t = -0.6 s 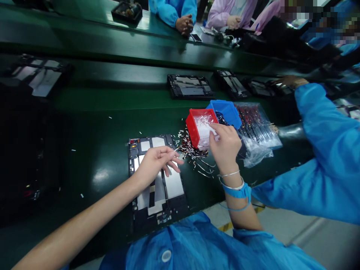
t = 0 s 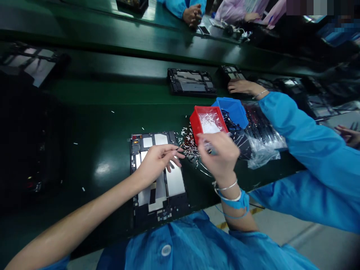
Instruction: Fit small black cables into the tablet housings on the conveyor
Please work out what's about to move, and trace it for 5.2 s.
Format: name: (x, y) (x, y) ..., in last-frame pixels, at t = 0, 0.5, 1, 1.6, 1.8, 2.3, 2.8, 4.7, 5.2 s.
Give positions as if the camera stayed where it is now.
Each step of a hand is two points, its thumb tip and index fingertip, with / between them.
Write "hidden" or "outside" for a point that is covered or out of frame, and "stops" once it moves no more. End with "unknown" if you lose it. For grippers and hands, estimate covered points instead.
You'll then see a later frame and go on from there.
black tablet housing with silver panels: (157, 178) (157, 178) (157, 178) (157, 178) (157, 178) (157, 178) (157, 178) (95, 74) (66, 68)
black tablet housing with silver panels: (192, 82) (192, 82) (192, 82) (192, 82) (192, 82) (192, 82) (192, 82) (192, 82) (176, 123)
small black cable: (180, 149) (177, 152) (136, 169) (135, 171) (138, 169) (139, 167) (141, 163) hidden hidden
left hand: (178, 151)/(183, 151) (178, 156)/(182, 160) (114, 193)/(121, 177) (111, 194)/(131, 180) (113, 194)/(132, 179) (116, 192)/(136, 177) (119, 196)/(141, 180) (82, 61)/(72, 57) unknown
right hand: (203, 138)/(195, 138) (182, 148)/(176, 152) (137, 170)/(136, 168) (139, 167)/(138, 165) (143, 163)/(143, 165) (140, 156)/(142, 155) (140, 155)/(141, 157) (169, 170)/(165, 166) (169, 170)/(168, 171)

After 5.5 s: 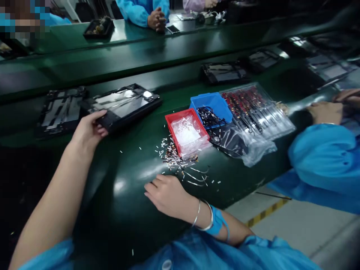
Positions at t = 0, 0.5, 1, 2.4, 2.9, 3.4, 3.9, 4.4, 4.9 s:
black tablet housing with silver panels: (117, 180) (133, 198) stops
small black cable: hidden hidden (213, 180) (145, 173) (147, 172) (120, 204) (110, 206) (110, 203) (110, 202)
right hand: (146, 193)/(150, 193) (208, 174)/(207, 176) (218, 171)/(215, 175) (146, 176)/(142, 177) (171, 149)/(162, 142) (121, 202)/(119, 197) (110, 199)/(109, 195) (111, 196)/(109, 195) (110, 193)/(112, 193)

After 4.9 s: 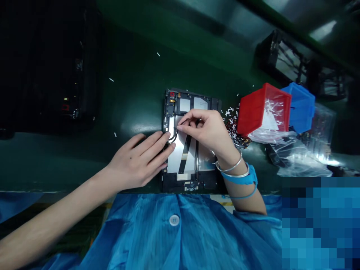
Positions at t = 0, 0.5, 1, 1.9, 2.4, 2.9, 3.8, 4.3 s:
black tablet housing with silver panels: (191, 141) (191, 141) (191, 141) (189, 143) (175, 69) outside stops
small black cable: hidden hidden hidden hidden (249, 164) (245, 164) (241, 134) (241, 127)
left hand: (163, 160)/(174, 146) (169, 167)/(175, 142) (169, 163)/(176, 141) (161, 167)/(168, 141) unknown
right hand: (177, 127)/(178, 127) (177, 126)/(177, 127) (177, 122)/(178, 122) (208, 156)/(215, 158) (260, 162)/(254, 165) (259, 163)/(252, 166) (251, 139)/(246, 139) (251, 135)/(246, 135)

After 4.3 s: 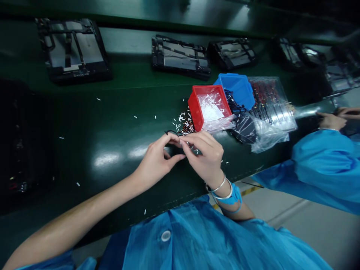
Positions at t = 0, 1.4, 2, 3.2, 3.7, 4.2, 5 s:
black tablet housing with silver panels: (180, 56) (180, 56) (180, 56) (180, 56) (158, 57) (150, 87) (146, 163)
small black cable: (175, 136) (178, 138) (176, 142) (182, 139) (196, 130) (203, 133) (129, 168)
left hand: (183, 153)/(183, 144) (188, 149)/(183, 150) (177, 146)/(182, 151) (174, 132)/(175, 130) (133, 43)/(130, 43) (123, 94)/(120, 103) (115, 220)/(126, 218)
right hand: (183, 140)/(179, 142) (181, 147)/(175, 143) (180, 143)/(174, 145) (190, 131)/(184, 133) (202, 128)/(193, 131) (206, 128)/(204, 133) (130, 163)/(127, 158)

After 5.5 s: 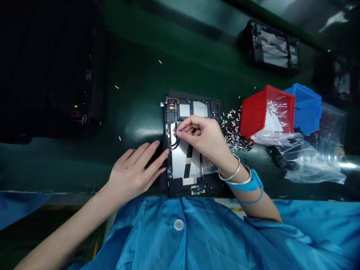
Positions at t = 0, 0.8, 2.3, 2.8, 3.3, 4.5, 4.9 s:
black tablet housing with silver panels: (192, 146) (192, 146) (183, 142) (146, 51) outside stops
small black cable: hidden hidden hidden (243, 166) (245, 157) (233, 141) (236, 135)
left hand: (160, 164)/(167, 151) (171, 170)/(177, 150) (165, 178)/(157, 148) unknown
right hand: (177, 134)/(177, 133) (177, 131)/(177, 131) (215, 161)/(215, 170) (252, 170)/(250, 169) (256, 160)/(248, 161) (235, 146)/(229, 145) (287, 124)/(287, 108)

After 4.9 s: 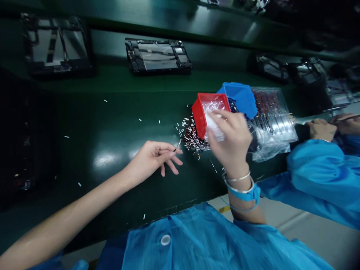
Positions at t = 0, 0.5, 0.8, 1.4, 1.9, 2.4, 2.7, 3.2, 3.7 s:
black tablet housing with silver panels: (158, 56) (162, 51) (164, 50) (142, 156) stops
small black cable: (177, 147) (196, 130) (197, 140) (184, 144) (127, 164) (122, 160) (122, 158) (124, 155) (124, 151)
right hand: (210, 126)/(203, 114) (202, 133)/(195, 128) (206, 134)/(198, 131) (187, 137)/(187, 137) (124, 162)/(128, 155) (123, 154)/(120, 152) (124, 150)/(122, 150) (126, 147)/(125, 147) (126, 144)/(126, 145)

